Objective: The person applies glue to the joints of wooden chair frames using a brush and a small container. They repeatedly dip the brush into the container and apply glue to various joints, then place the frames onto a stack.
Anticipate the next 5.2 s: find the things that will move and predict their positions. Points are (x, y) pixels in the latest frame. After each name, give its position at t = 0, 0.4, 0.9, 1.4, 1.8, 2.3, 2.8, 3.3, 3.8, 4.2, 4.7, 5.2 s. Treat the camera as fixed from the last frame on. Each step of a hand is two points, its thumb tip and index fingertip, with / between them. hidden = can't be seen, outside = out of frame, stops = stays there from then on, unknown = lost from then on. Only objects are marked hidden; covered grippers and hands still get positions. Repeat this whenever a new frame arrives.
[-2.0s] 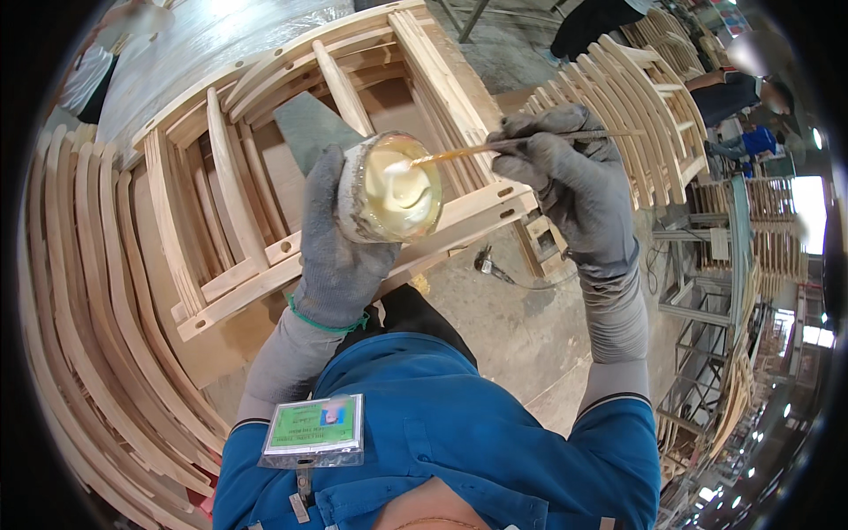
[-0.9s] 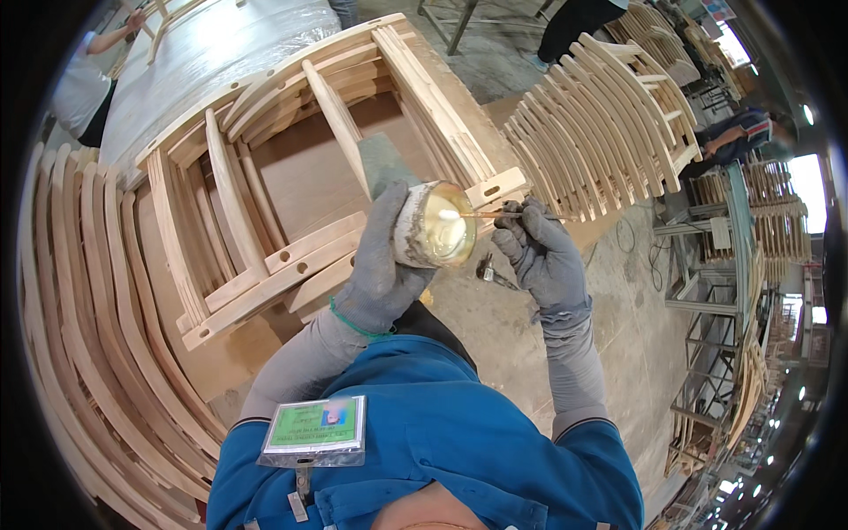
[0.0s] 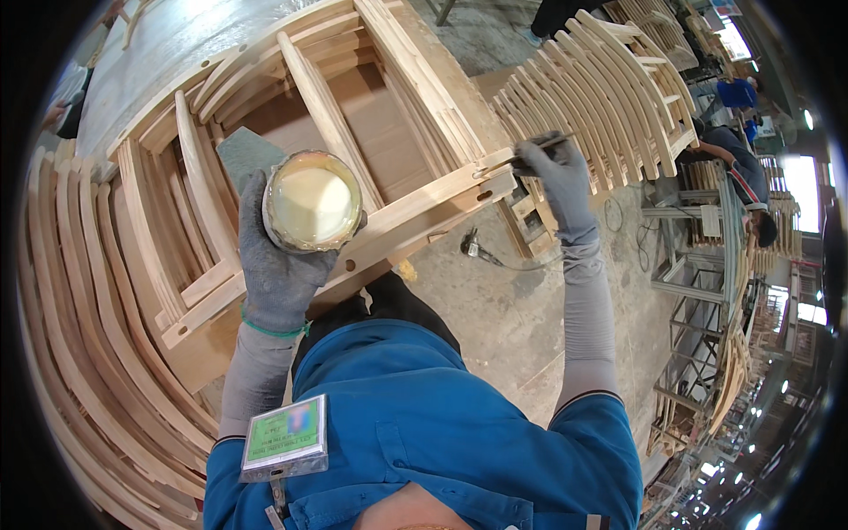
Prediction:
small glue container with grey tab: (311, 203) (305, 206) (301, 210) (296, 214) (291, 236) (226, 312) (178, 382) (153, 381) (131, 334) (156, 270) stops
thin wooden glue brush: (525, 154) (517, 151) (516, 151) (541, 150) (557, 157) (481, 211) (251, 375) (274, 272) (308, 232) (216, 311) (176, 347) (179, 337)
left hand: (254, 183)/(302, 159) (245, 187)/(293, 161) (239, 193)/(288, 165) (231, 198)/(284, 167) (239, 227)/(286, 182) (181, 298)/(221, 258) (142, 375)/(159, 325) (141, 380)/(148, 333) (118, 335)/(118, 321) (143, 259)/(147, 251) (117, 295)/(120, 285) (123, 350)/(118, 336)
right hand: (525, 144)/(524, 144) (498, 158)/(503, 157) (496, 156)/(506, 159) (544, 148)/(543, 138) (571, 152)/(570, 150) (498, 208)/(500, 203) (240, 388)/(224, 383) (266, 282)/(264, 265) (310, 236)/(315, 228) (218, 321)/(211, 311) (193, 366)/(174, 344) (208, 371)/(188, 352)

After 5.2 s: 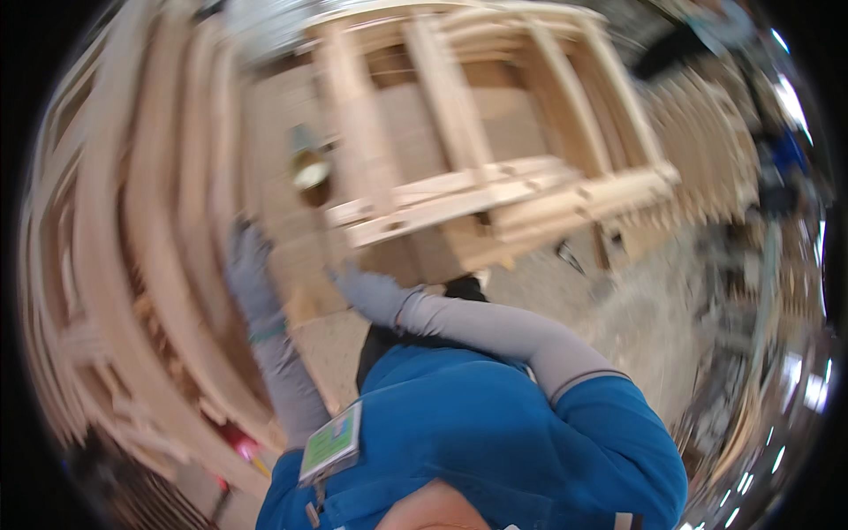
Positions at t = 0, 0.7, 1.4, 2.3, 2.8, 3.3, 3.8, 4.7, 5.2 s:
wooden chair side frame: hidden (725, 127) (725, 127) (725, 127) (725, 127) (727, 132) (735, 146) (740, 159) (737, 162)
left hand: (250, 240)/(242, 223) (637, 215)/(636, 189) (725, 153)/(722, 133) (730, 105)/(727, 87) (730, 132)/(725, 111) (726, 128)/(723, 118) (736, 169)/(733, 159) (733, 148)/(726, 129) (741, 184)/(737, 170)
right hand: (357, 296)/(333, 270) (613, 348)/(614, 335) (692, 275)/(690, 269) (753, 179)/(753, 181) (737, 190)/(739, 200) (734, 191)/(735, 194) (747, 196)/(735, 196) (740, 195)/(728, 205) (738, 198)/(732, 199)

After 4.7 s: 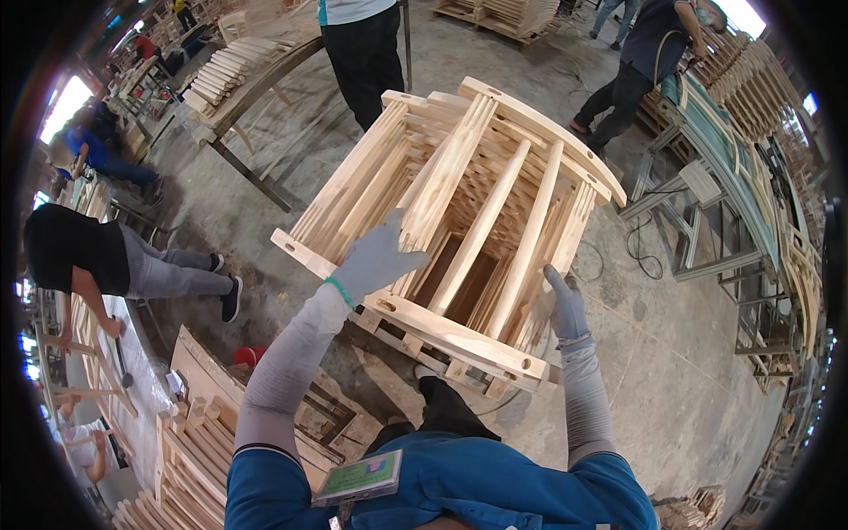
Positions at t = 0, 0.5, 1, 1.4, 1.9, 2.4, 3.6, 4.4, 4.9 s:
wooden chair side frame: (486, 215) (491, 221) (498, 214) (314, 207) (116, 424) (142, 487) outside (198, 529) outside
wooden chair side frame: (514, 252) (514, 252) (514, 252) (505, 242) (506, 245) (508, 239) (282, 375) (217, 445) (101, 442)
left hand: (424, 259)/(396, 213) (516, 286)/(496, 251) (537, 268)/(517, 270) (394, 293)/(384, 292) (194, 449)/(196, 445) (211, 496)/(216, 497) outside (210, 525)/(213, 528) unknown
right hand: (550, 270)/(558, 272) (554, 277)/(550, 269) (545, 278)/(549, 276) (534, 264)/(550, 260) (543, 264)/(547, 252) (550, 254)/(549, 249) (320, 374)/(330, 359) (238, 456)/(240, 436) unknown

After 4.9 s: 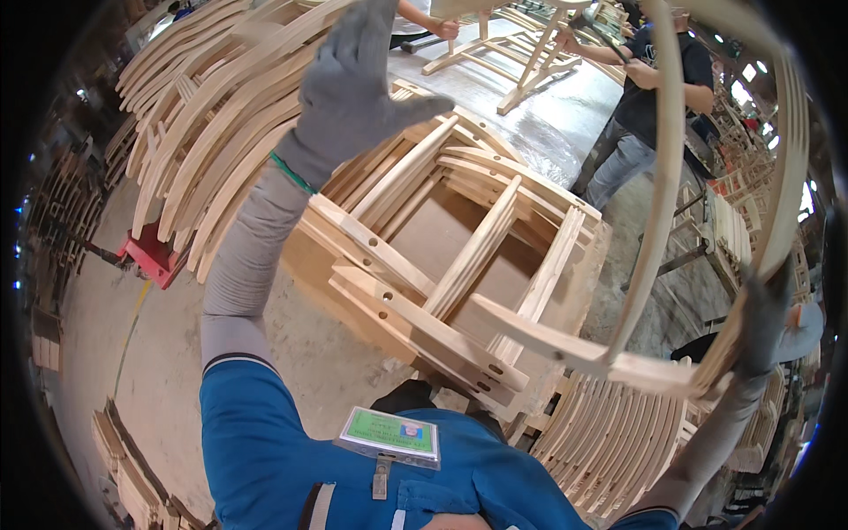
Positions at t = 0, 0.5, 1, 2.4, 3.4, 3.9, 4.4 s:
wooden chair side frame: (709, 219) (408, 112) (352, 157) (365, 147) (340, 143) stops
wooden chair side frame: hidden hidden hidden hidden (676, 436) (681, 435) (693, 452)
left hand: (437, 91)/(394, 7) (279, 226)/(281, 218) (327, 224)/(330, 225) (369, 206)/(346, 199) (578, 337)/(578, 299) (632, 371)/(647, 342) (634, 385)/(649, 357)
right hand: (750, 275)/(770, 251) (714, 196)/(742, 118) (698, 284)/(722, 249) (665, 425)/(678, 416) (692, 446)/(688, 466) (704, 425)/(699, 429) (701, 468)/(696, 470)

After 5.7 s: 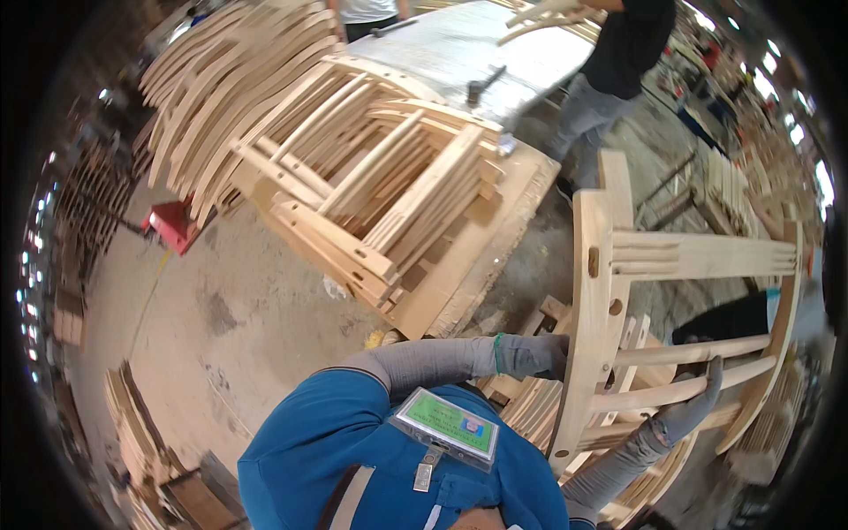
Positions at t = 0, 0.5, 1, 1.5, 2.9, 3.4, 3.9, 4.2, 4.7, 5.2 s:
wooden chair side frame: (689, 325) (561, 146) (657, 248) (662, 282) (662, 320) (661, 327) (661, 338) (663, 344) (664, 342) (671, 346)
wooden chair side frame: (676, 384) (449, 154) (262, 171) (295, 161) (239, 96) (257, 88) (291, 82) (318, 90) (382, 124) (402, 158)
left hand: (583, 380)/(603, 365) (321, 208)/(343, 202) (172, 247)/(182, 231) (198, 215)/(203, 199) (93, 283)/(105, 276) (91, 286)/(105, 270) (95, 272)/(105, 250) (106, 265)/(117, 236) (181, 173)/(210, 141) (309, 165)/(319, 170)
right hand: (706, 373)/(716, 359) (652, 145)/(643, 114) (703, 273)/(698, 244) (703, 315)/(706, 293) (687, 351)/(686, 338) (685, 359)/(685, 345) (684, 368)/(684, 356) (685, 374)/(684, 364) (687, 368)/(685, 361) (695, 369)/(689, 366)

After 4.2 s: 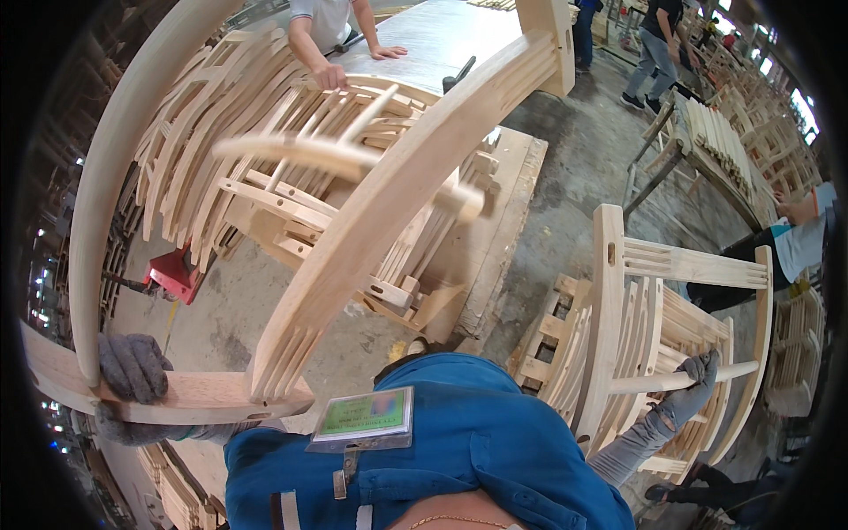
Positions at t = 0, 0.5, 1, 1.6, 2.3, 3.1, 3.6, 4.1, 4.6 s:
wooden chair side frame: (689, 329) (690, 326) (698, 329) (659, 275) (308, 114) (262, 119) (311, 112) stops
wooden chair side frame: (258, 172) (356, 177) (387, 184) (415, 187) stops
left hand: (112, 416)/(110, 377) (148, 290)/(167, 240) (289, 216)/(301, 219) (328, 260)/(327, 249) (282, 191)/(295, 191) (229, 192)/(224, 198) (263, 182)/(262, 184) (388, 179)/(372, 166) (505, 230)/(490, 207)
right hand: (714, 359)/(713, 348) (717, 353)/(713, 347) (724, 353)/(719, 351) (692, 281)/(687, 281) (370, 130)/(368, 125) (431, 282)/(454, 266) (409, 308)/(434, 283) (684, 389)/(705, 388) (669, 410)/(674, 403)

